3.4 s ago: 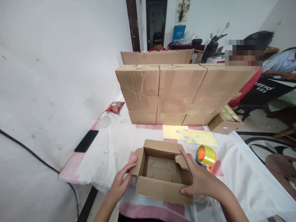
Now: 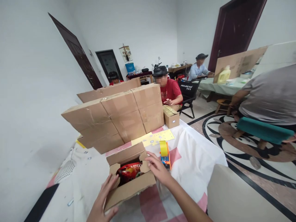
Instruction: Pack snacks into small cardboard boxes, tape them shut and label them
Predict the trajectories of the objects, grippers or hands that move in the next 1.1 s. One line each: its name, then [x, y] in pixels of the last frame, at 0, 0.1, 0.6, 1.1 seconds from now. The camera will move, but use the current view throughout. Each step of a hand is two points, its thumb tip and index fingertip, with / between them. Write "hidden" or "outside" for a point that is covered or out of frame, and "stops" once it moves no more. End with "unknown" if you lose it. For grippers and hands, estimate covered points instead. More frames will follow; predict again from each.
left hand: [120, 201]/[118, 177] [119, 203]/[116, 179] [112, 176]/[108, 167] [126, 182]/[123, 168]
right hand: [148, 163]/[143, 160] [147, 161]/[144, 160] [143, 159]/[142, 147] [159, 149]/[161, 142]

